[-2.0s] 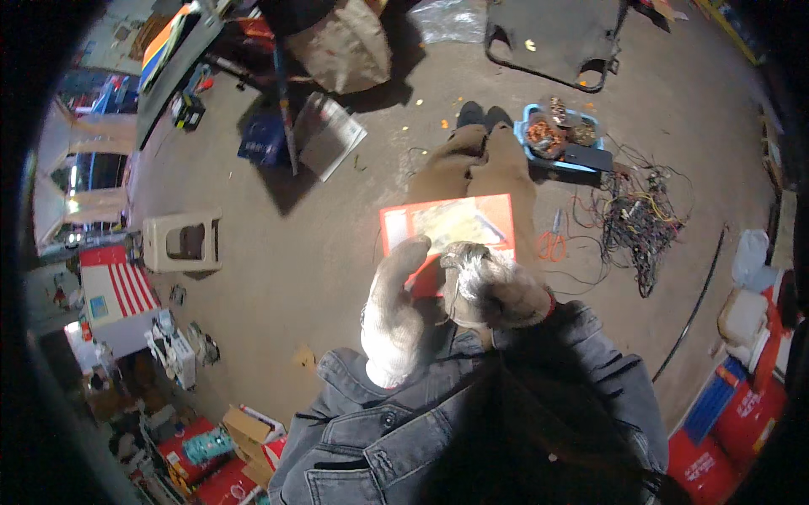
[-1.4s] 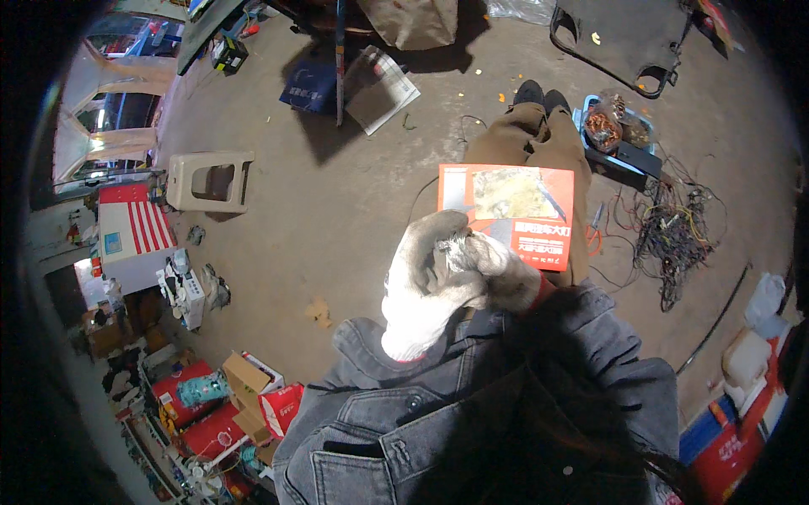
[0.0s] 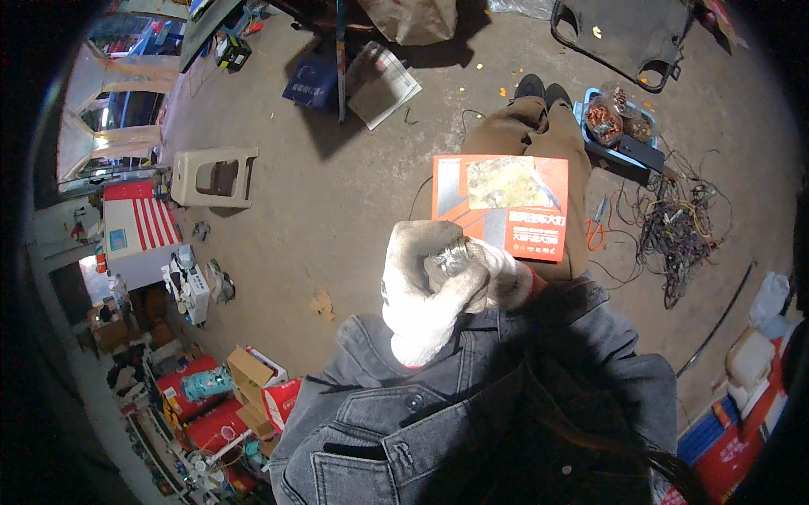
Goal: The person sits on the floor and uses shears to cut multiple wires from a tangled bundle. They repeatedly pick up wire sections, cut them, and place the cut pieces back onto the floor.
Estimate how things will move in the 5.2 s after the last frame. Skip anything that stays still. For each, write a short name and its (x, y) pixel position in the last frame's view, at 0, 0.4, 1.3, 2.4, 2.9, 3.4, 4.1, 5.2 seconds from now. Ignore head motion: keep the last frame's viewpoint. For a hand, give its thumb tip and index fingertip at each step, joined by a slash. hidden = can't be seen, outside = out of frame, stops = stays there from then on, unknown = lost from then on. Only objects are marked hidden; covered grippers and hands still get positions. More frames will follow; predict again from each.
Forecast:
coil of silver wire: (451, 263) (447, 262) (450, 274) (443, 282) (444, 276) (446, 277) (431, 265) (417, 284)
left hand: (472, 269)/(451, 242) (454, 267)/(448, 244) (417, 254)/(441, 245) (390, 264)/(448, 250) (385, 255)/(442, 248) (399, 259)/(443, 249) (365, 230)/(436, 213) (363, 227)/(422, 250)
right hand: (466, 304)/(451, 280) (441, 284)/(443, 267) (437, 297)/(422, 274) (457, 263)/(442, 312) (452, 252)/(427, 257) (452, 251)/(425, 240) (443, 288)/(419, 268) (432, 295)/(427, 277)

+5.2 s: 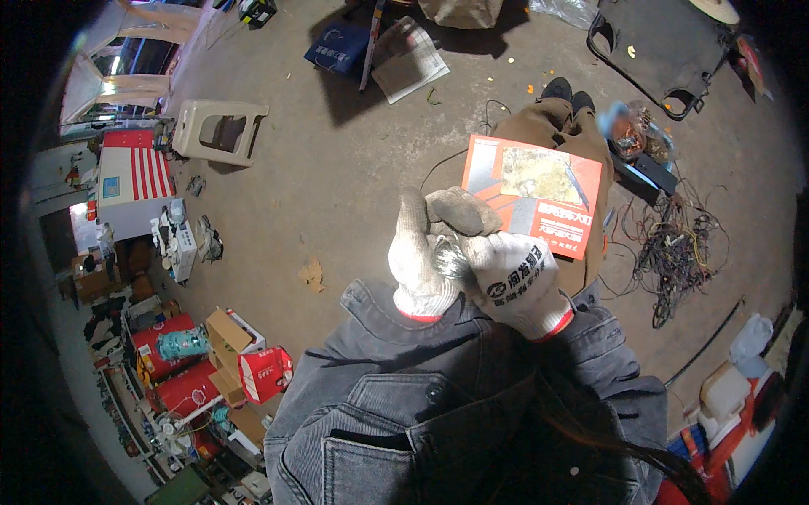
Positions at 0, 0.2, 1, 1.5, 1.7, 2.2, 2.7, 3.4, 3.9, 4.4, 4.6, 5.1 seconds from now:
coil of silver wire: (450, 260) (451, 260) (498, 229) (509, 250) (508, 255) (505, 253) (495, 255) (494, 253) (504, 256) (507, 257) (505, 257) (476, 225)
left hand: (401, 190)/(463, 224) (398, 190)/(465, 215) (510, 257)/(509, 190) (513, 260)/(514, 217) (516, 260)/(514, 223) (512, 261)/(514, 225) (504, 260)/(513, 226) (489, 250)/(505, 229) (505, 268)/(514, 227) (512, 269)/(518, 229) (511, 273)/(516, 230) (472, 216)/(460, 174)
right hand: (461, 274)/(458, 254) (463, 270)/(460, 252) (484, 213)/(499, 197) (536, 226)/(553, 244) (533, 227)/(550, 247) (524, 236)/(537, 254) (497, 266)/(486, 268) (509, 264)/(488, 246) (526, 237)/(561, 254) (531, 232)/(551, 256) (520, 244)/(529, 257) (482, 246)/(480, 219)

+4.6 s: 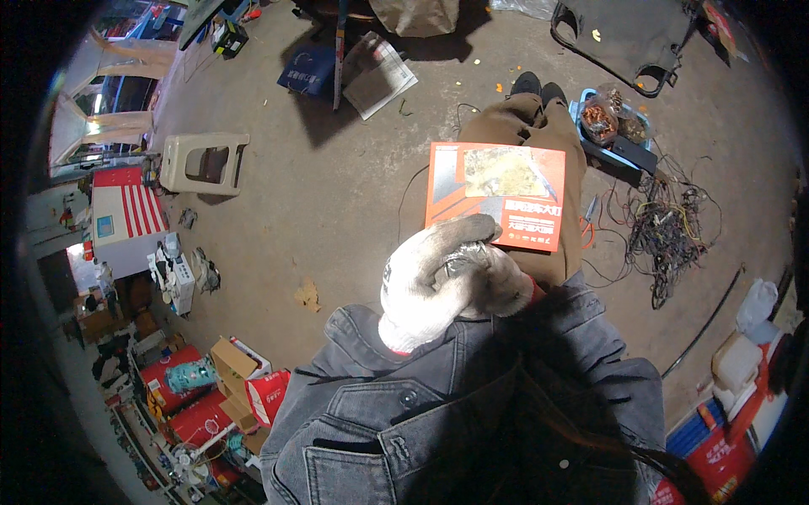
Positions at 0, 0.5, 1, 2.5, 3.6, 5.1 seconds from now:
coil of silver wire: (464, 259) (443, 230) (463, 233) (474, 206) hidden (483, 194)
orange cardboard box: (497, 194) (497, 194) (497, 194) (497, 194) (507, 196) (523, 197)
left hand: (471, 273)/(475, 230) (433, 222)/(421, 183) (431, 221)/(441, 204) (460, 173)/(461, 160) (499, 206)/(498, 172) (490, 207)/(486, 166)
right hand: (482, 244)/(481, 256) (452, 250)/(445, 224) (468, 248)/(474, 225) (496, 230)/(506, 210) (607, 219)/(610, 227) unknown

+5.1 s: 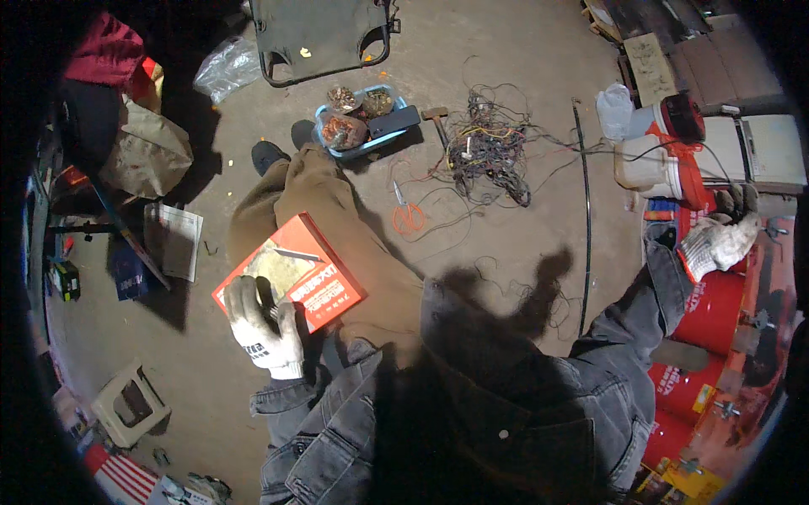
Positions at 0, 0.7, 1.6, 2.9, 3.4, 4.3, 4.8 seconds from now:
coil of silver wire: (267, 303) (264, 320) stops
orange cardboard box: (289, 280) (276, 292) stops
black cable with small black module: (708, 154) (400, 308) (414, 231) (609, 117) (481, 215) (465, 241) (469, 269)
left hand: (281, 305)/(250, 284) (393, 310)/(389, 286) (120, 428)/(104, 416) (324, 255)/(344, 229) (447, 228)/(467, 219) (474, 288)/(464, 261) (444, 268)/(445, 255)
right hand: (751, 211)/(745, 184) (420, 355)/(398, 333) (525, 150)/(524, 151) (629, 131)/(608, 115) (551, 257)/(530, 238) (481, 216)/(453, 202) (500, 184)/(487, 167)

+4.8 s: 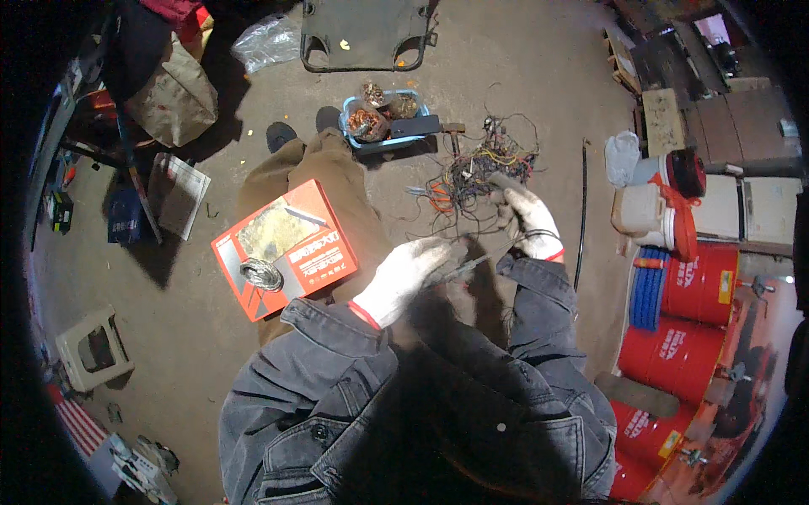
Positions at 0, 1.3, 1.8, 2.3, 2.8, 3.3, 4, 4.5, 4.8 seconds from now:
black cable with small black module: (468, 265) (553, 259) (511, 282) (470, 224) (434, 170) (438, 188) (446, 211) (454, 233) (465, 238)
left hand: (448, 256)/(448, 247) (504, 235)/(500, 218) (460, 211)/(471, 231) (396, 169)/(419, 165) (394, 178)/(403, 169) (412, 244)/(413, 223) (416, 275)/(421, 244) (417, 263)/(416, 236) (427, 259)/(437, 252)
right hand: (508, 193)/(498, 177) (590, 216)/(586, 205) (546, 260)/(538, 251) (517, 253)/(513, 250) (493, 249)/(498, 233) (450, 215)/(452, 149) (473, 218)/(450, 185) (457, 237)/(456, 207) (480, 196)/(469, 207)

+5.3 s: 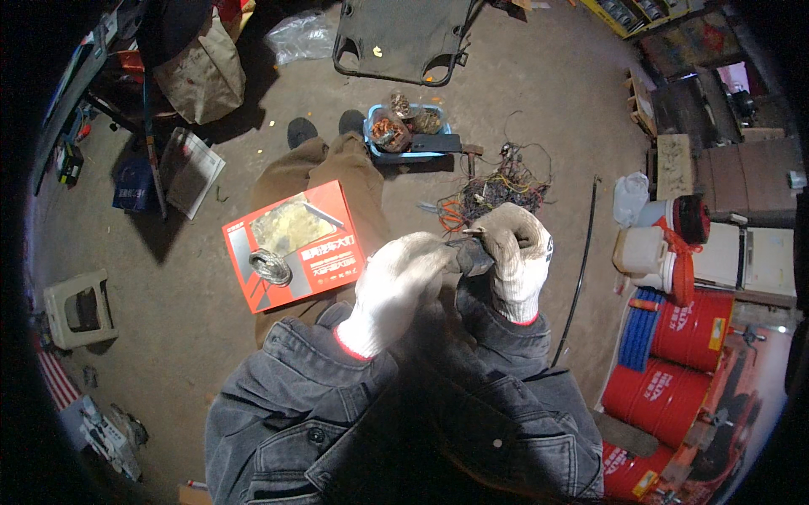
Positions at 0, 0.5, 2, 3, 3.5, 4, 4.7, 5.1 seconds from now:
black cable with small black module: (471, 255) (460, 226) (457, 230) (335, 250) (342, 288) (331, 270) stops
orange-handled shears: (442, 211) (442, 211) (442, 211) (442, 211) (442, 211) (442, 211) (416, 215) (414, 220)
left hand: (433, 265)/(438, 249) (417, 261)/(427, 234) (423, 261)/(431, 248) (333, 252)/(340, 249) (325, 277)/(335, 279) (330, 267)/(343, 270) (326, 263)/(343, 267) (329, 267)/(348, 272)
right hand: (490, 227)/(480, 225) (435, 257)/(451, 223) (486, 202)/(463, 211) (420, 232)/(424, 228) (420, 227)/(420, 228) (418, 224)/(420, 222) (416, 232)/(424, 226) (423, 237)/(430, 230)

